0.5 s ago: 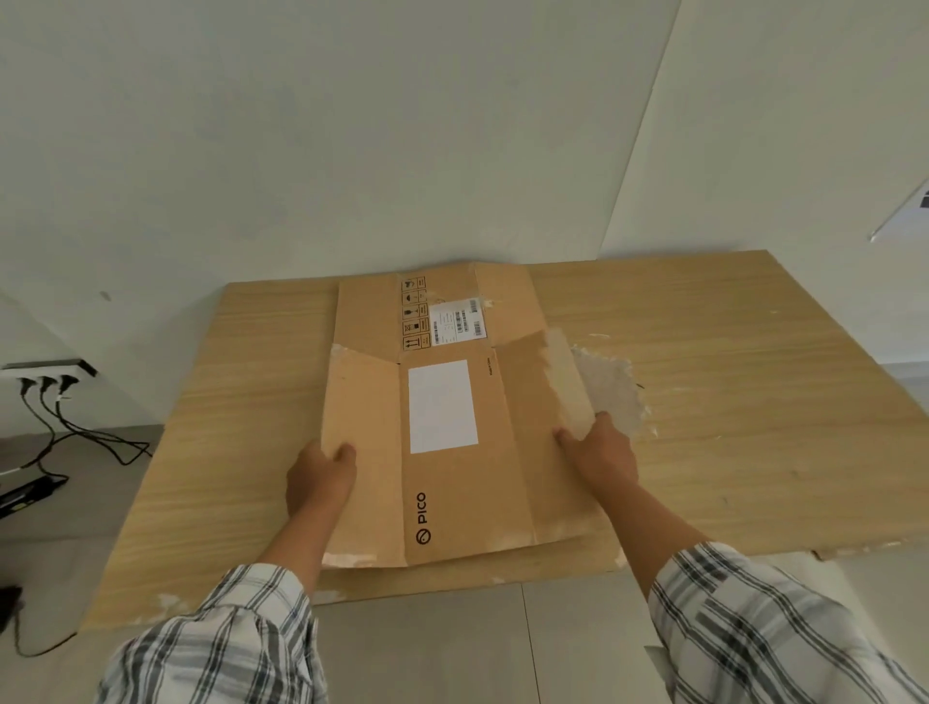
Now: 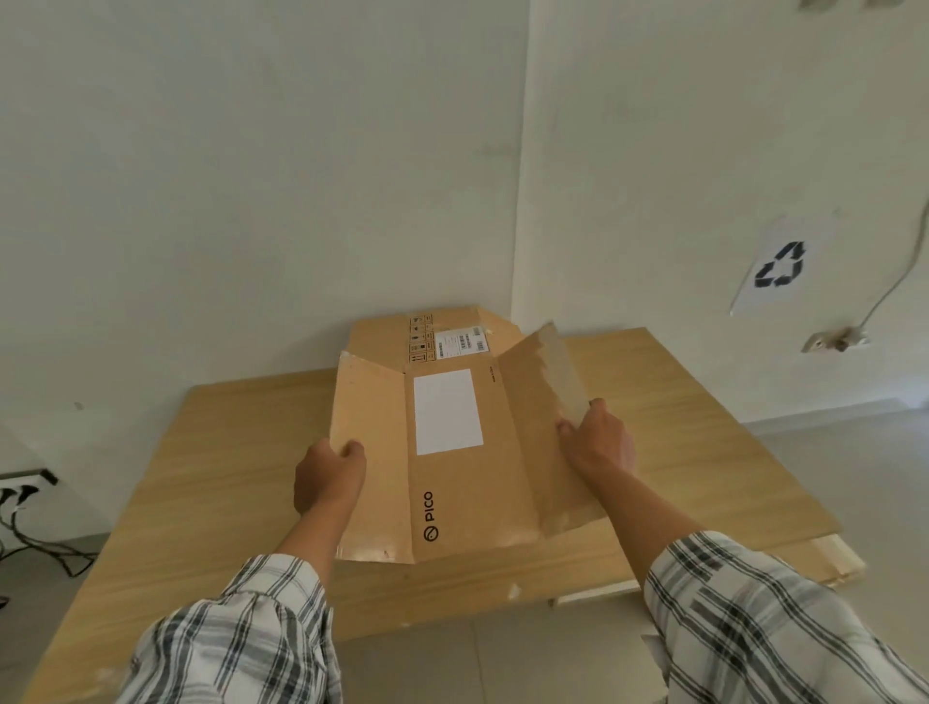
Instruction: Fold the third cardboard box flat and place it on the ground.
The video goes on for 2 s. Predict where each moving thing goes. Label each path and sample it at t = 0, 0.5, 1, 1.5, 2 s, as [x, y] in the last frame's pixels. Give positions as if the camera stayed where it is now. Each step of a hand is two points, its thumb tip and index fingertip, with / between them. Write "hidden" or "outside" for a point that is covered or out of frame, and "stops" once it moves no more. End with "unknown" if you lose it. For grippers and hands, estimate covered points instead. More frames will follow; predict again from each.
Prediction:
flattened brown PICO cardboard box: [456, 421] [776, 380] outside outside [861, 429]
left hand: [353, 443]/[341, 456] [647, 398]/[623, 411] [874, 320]/[846, 332] [896, 342]/[880, 352] [812, 441]/[806, 448]
right hand: [564, 419]/[587, 415] outside outside outside [925, 422]/outside

